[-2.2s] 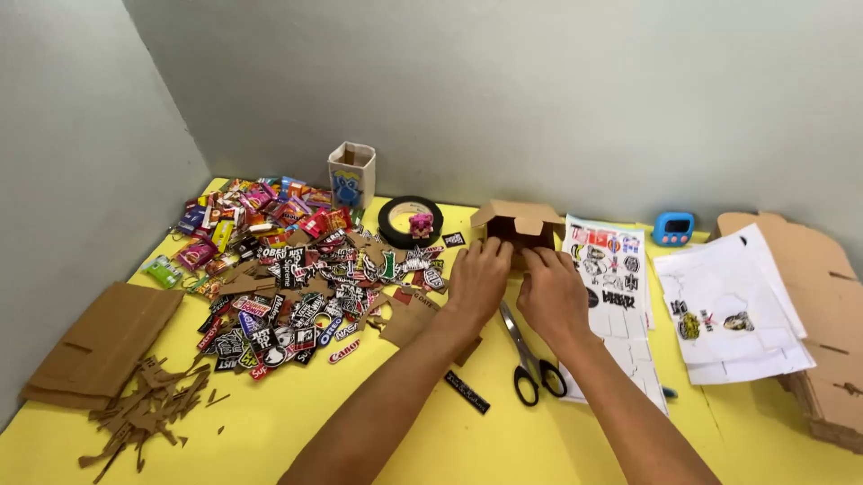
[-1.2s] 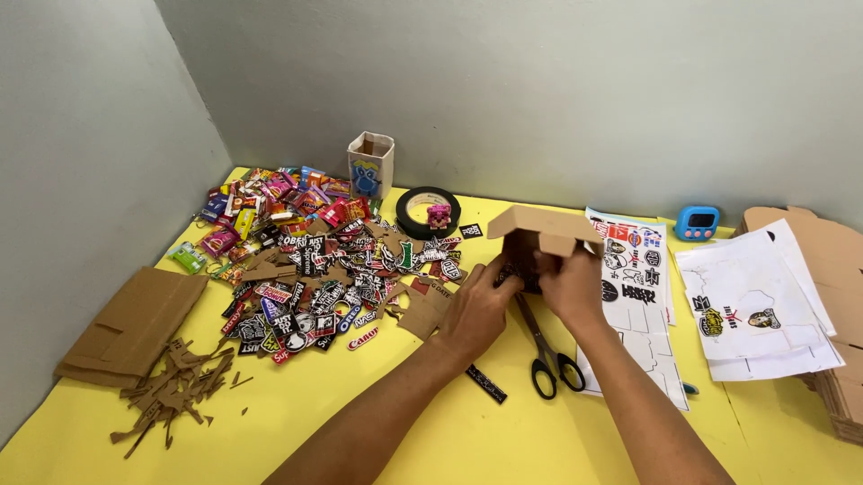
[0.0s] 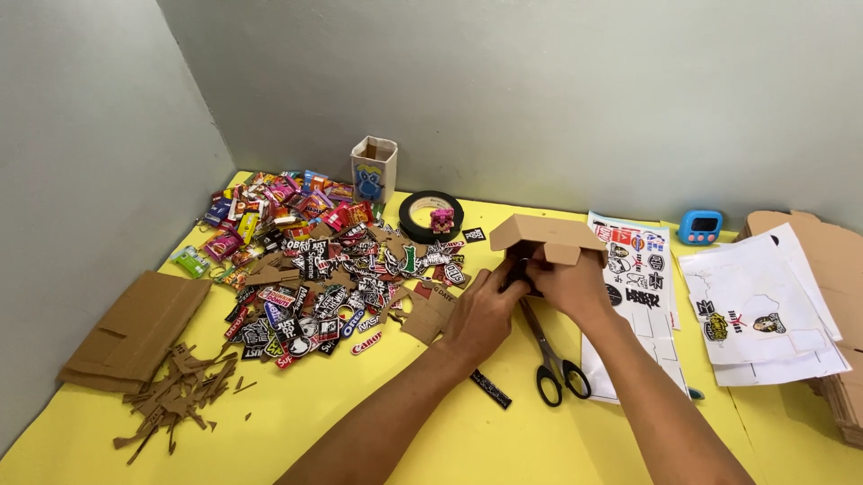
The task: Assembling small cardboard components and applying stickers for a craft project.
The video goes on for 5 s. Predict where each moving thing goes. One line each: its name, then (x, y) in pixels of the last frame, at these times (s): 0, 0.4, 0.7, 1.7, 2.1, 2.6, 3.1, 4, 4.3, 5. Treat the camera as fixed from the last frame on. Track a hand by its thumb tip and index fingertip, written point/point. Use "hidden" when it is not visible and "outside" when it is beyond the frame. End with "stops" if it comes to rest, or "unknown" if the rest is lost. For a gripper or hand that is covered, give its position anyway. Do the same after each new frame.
small open cardboard box: (545, 252) (540, 257) (546, 245) (546, 224) stops
metal key ring: hidden (543, 292) (546, 336) (511, 383) (516, 397) (501, 401) (509, 396) (522, 388) stops
flat cardboard offcut with notches: (433, 314) (433, 314) (433, 314) (433, 314) (433, 314) (433, 314) (433, 314) (433, 314) (433, 314) (451, 309)
left hand: (512, 295)/(525, 290) (512, 288)/(521, 283) (521, 264)/(524, 258) (519, 405)/(512, 398) (502, 395)/(503, 395) (496, 387)/(502, 373) (506, 395)/(507, 360) (496, 391)/(481, 386) (492, 390)/(480, 383) (439, 309)/(433, 287)
right hand: (524, 265)/(530, 258) (548, 288)/(548, 288) (554, 328)/(556, 330) (519, 382)/(521, 390) (522, 401)/(523, 414) (506, 412)/(510, 423) (509, 408)/(507, 394) (562, 376)/(553, 361) (572, 363)/(564, 355) (473, 333)/(478, 293)

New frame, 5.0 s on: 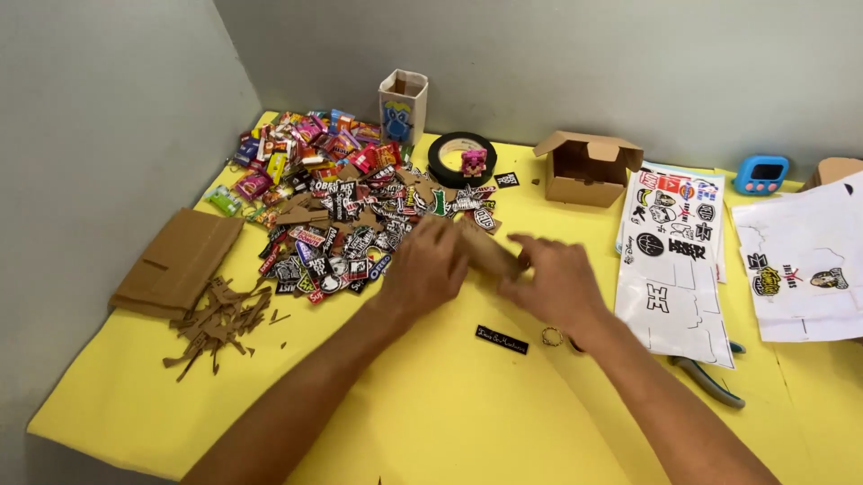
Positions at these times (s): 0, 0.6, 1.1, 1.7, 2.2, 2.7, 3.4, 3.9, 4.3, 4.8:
flat cardboard offcut with notches: (483, 251) (488, 231) (489, 238) (503, 241) stops
black-handled scissors: (582, 303) (582, 303) (582, 303) (582, 303) (581, 307) (619, 276) (592, 306) stops
white sticker sheet with black logos: (670, 294) (670, 294) (670, 294) (670, 294) (670, 294) (670, 294) (693, 264) (703, 262) (704, 284) (704, 284)
left hand: (468, 256)/(462, 233) (462, 259)/(467, 237) (464, 278)/(471, 256) (442, 264)/(452, 249) (413, 255)/(427, 244) (438, 267)/(445, 259) (439, 275)/(445, 264) (440, 275)/(447, 263) (442, 276)/(447, 263) (636, 348)/(631, 336)
right hand: (503, 280)/(509, 240) (538, 255)/(545, 236) (518, 275)/(524, 256) (592, 240)/(583, 232) (603, 318)/(605, 298) (646, 286)/(636, 297) (720, 283)/(719, 281) (728, 297)/(728, 290) (757, 408)/(752, 401) (661, 353)/(660, 351)

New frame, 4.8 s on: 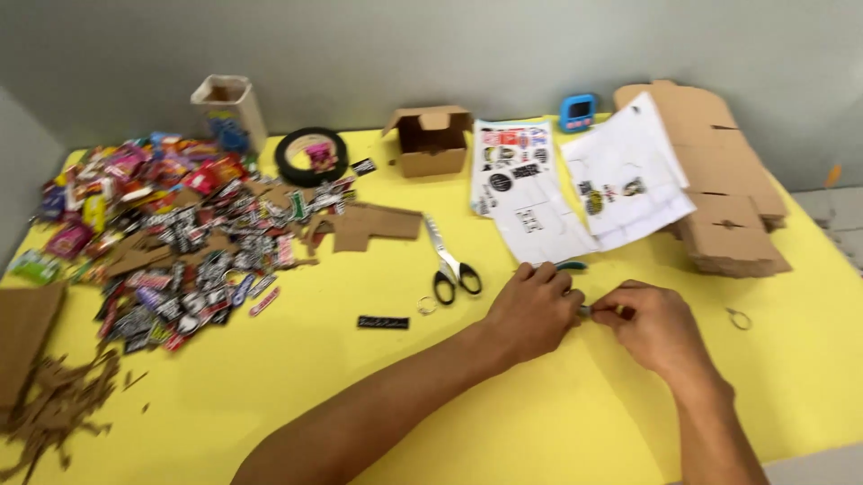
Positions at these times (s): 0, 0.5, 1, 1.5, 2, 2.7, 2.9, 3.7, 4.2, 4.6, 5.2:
black label strip with white lettering: (383, 322) (383, 322) (383, 322) (450, 335) (453, 345) (466, 345) stops
left hand: (572, 313)/(567, 303) (538, 307)/(535, 299) (454, 277)/(462, 269) (460, 340)/(459, 330) (471, 349)/(462, 342) (453, 347)/(468, 348) (447, 357)/(471, 348) (455, 356)/(474, 353) stops
right hand: (594, 315)/(593, 313) (572, 310)/(570, 305) (539, 293)/(547, 298) (510, 313)/(501, 307) (508, 318)/(502, 306) (497, 336)/(497, 328) (497, 337)/(499, 331) (493, 342)/(497, 342) (492, 342)/(496, 344) (491, 343)/(498, 349) (495, 338)/(502, 339)

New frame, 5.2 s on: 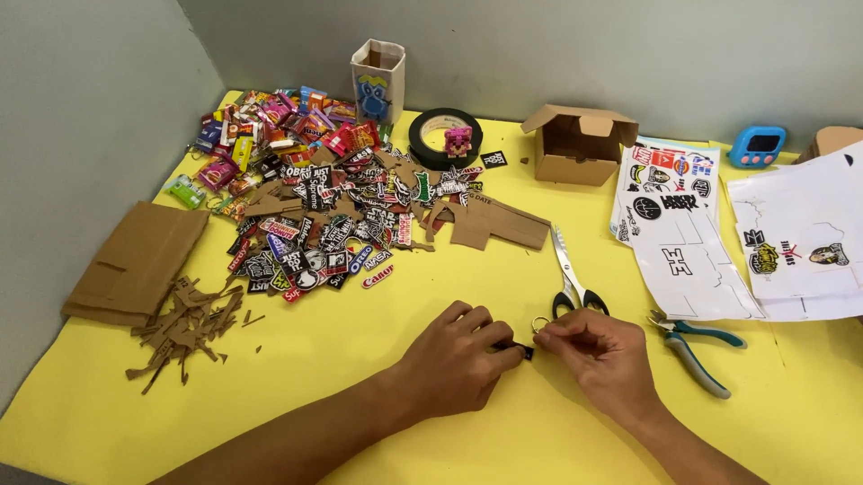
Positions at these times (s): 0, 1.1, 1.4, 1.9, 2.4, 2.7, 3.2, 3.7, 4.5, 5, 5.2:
left hand: (496, 359)/(510, 355) (495, 356)/(510, 355) (495, 357)/(510, 356) (500, 354)/(516, 351) (514, 341)/(511, 340) (515, 337)/(512, 341) stops

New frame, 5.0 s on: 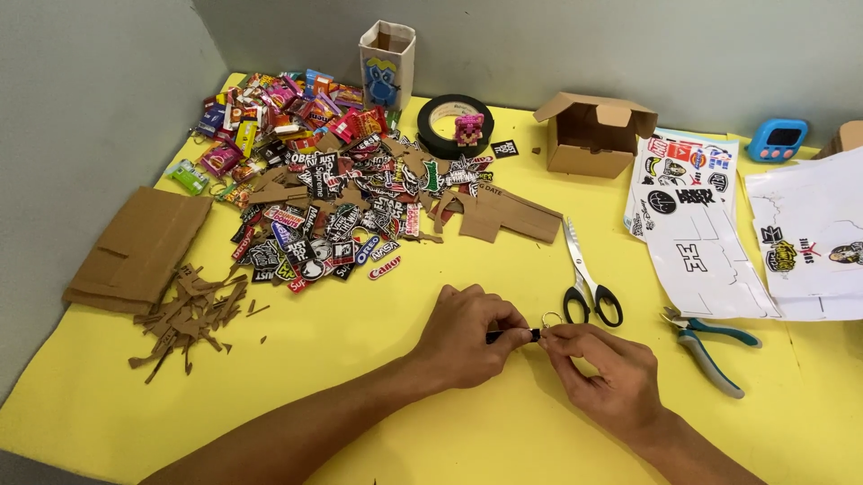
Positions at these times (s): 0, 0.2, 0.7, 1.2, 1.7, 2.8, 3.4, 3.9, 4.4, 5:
black label strip with white lettering: (514, 335) (514, 334) (515, 329) (516, 329) (515, 337) (515, 321) (518, 324) (524, 321) (536, 320) (536, 324)
left hand: (527, 333)/(520, 342) (528, 331)/(518, 337) (528, 328)/(526, 326) (530, 327)/(528, 327) (534, 331)/(526, 335) (526, 316)/(520, 322) (529, 319)/(522, 324) (538, 312)/(528, 320) (546, 311)/(538, 317) (547, 312)/(538, 322)
right hand: (548, 342)/(557, 351) (549, 343)/(558, 347) (545, 334)/(551, 339) (549, 328)/(558, 339) (542, 334)/(550, 338) (540, 330)/(548, 332) (550, 325)/(555, 337) (550, 319)/(555, 332) (560, 318)/(568, 332) (562, 320)/(566, 336)

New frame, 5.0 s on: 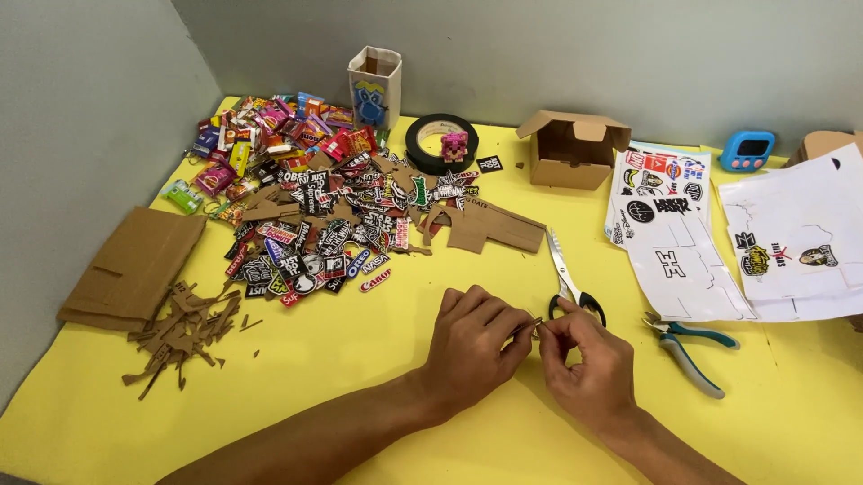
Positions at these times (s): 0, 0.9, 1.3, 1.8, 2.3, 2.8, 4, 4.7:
black label strip with white lettering: (522, 330) (507, 317) (507, 319) (507, 333) (512, 355) stops
left hand: (532, 318)/(523, 328) (520, 313)/(521, 315) (520, 315)/(520, 316) (518, 329)/(523, 333) (523, 359)/(524, 345) (523, 364)/(523, 355) stops
right hand: (547, 326)/(551, 341) (554, 327)/(567, 335) (549, 328)/(571, 333) (557, 333)/(550, 320) (549, 340)/(546, 327) (546, 350)/(549, 353) (542, 354)/(549, 359) (540, 353)/(549, 360)

